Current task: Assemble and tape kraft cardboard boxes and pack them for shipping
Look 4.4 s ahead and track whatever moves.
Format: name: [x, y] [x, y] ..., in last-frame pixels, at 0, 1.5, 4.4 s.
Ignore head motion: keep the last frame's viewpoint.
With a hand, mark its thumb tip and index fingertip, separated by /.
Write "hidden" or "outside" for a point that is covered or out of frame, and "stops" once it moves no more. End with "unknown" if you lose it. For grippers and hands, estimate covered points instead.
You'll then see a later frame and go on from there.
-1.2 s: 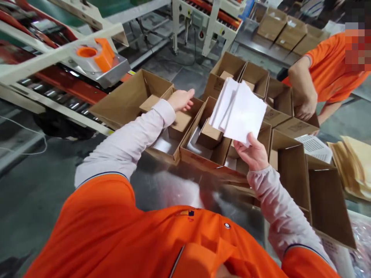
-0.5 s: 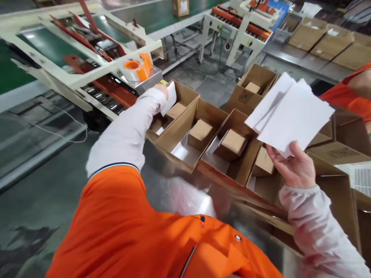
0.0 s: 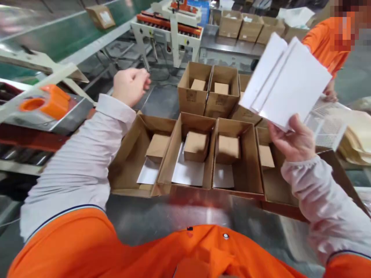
stack of white sheets: [287, 81] outside outside
left hand: [149, 68]/[156, 76] outside [140, 194]/[141, 195]
right hand: [287, 114]/[298, 108] outside outside

